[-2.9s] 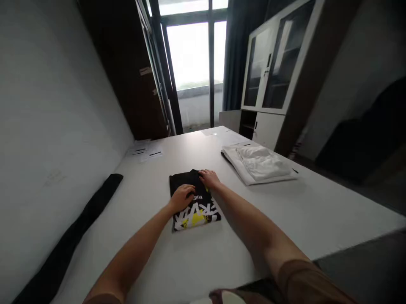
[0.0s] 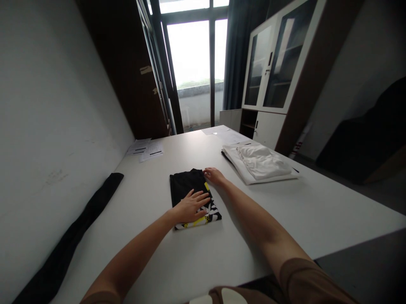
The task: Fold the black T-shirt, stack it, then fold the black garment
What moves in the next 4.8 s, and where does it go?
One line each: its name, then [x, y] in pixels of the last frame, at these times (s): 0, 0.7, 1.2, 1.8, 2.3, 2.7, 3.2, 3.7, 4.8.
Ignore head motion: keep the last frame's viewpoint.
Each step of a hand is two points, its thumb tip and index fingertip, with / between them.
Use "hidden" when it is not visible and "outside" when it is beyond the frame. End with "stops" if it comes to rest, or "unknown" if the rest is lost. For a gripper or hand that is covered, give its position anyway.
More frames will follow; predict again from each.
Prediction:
left hand: [207, 213]/[213, 201] [210, 219]/[218, 208] stops

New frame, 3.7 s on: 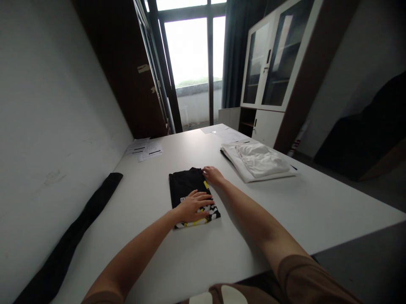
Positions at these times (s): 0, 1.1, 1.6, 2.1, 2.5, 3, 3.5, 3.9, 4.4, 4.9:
left hand: [209, 214]/[216, 204] [209, 214]/[216, 204] [209, 214]/[216, 204] [209, 214]/[216, 204] [209, 214]/[216, 205] [209, 214]/[215, 204] [210, 216]/[217, 205] [209, 216]/[216, 205] [209, 231]/[219, 216] [195, 201]/[198, 195]
right hand: [203, 174]/[201, 172] [203, 174]/[201, 172] [203, 174]/[201, 172] [203, 173]/[201, 171] [203, 174]/[201, 172] [203, 173]/[201, 172] [201, 173]/[201, 171] [195, 179]/[191, 175] [195, 179]/[192, 174] [198, 196]/[195, 185]

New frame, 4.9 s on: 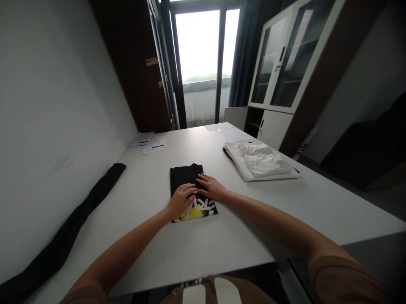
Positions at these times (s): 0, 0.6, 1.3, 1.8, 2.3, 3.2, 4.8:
black T-shirt with white and yellow print: [192, 193] [192, 193] [192, 193] [192, 193] [192, 193] [186, 195] [267, 161]
left hand: [194, 196]/[198, 190] [179, 183]/[177, 176] [177, 207]/[174, 193] [174, 209]/[174, 197] [189, 185]/[187, 177] [164, 186]/[166, 182] [170, 188]/[171, 182]
right hand: [198, 191]/[195, 181] [199, 204]/[191, 195] [187, 190]/[181, 181] [187, 175]/[184, 169] [190, 173]/[189, 168] [190, 181]/[190, 167] [267, 148]/[265, 145]

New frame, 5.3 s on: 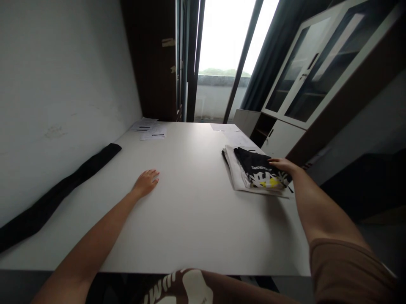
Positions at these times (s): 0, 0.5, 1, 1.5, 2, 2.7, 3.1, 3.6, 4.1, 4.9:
long plain black garment: [65, 187] [54, 193] [120, 187] [179, 197] [177, 196] [171, 204] [170, 204] [168, 207] stops
left hand: [156, 177]/[157, 172] [73, 187]/[64, 187] [131, 182]/[128, 180] [176, 183]/[179, 184] [174, 173]/[174, 165] [172, 172]/[177, 166] [174, 172]/[176, 164] [174, 173]/[177, 165] [177, 172]/[180, 168] [173, 168]/[176, 168]
right hand: [272, 161]/[268, 161] [251, 164]/[252, 161] [199, 170]/[197, 169] [189, 169]/[186, 166] [183, 165]/[183, 167] [188, 167]/[187, 168] [186, 168]/[186, 170] [183, 164]/[186, 168] [185, 167]/[187, 171] [186, 170]/[188, 172]

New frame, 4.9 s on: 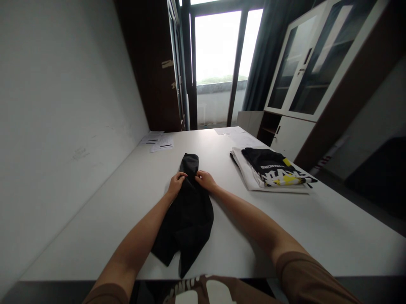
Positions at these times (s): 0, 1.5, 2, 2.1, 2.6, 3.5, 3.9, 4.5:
left hand: [184, 176]/[186, 176] [181, 174]/[180, 168] [186, 177]/[187, 170] [187, 177]/[187, 170] [188, 178]/[189, 171] [189, 179]/[190, 173] stops

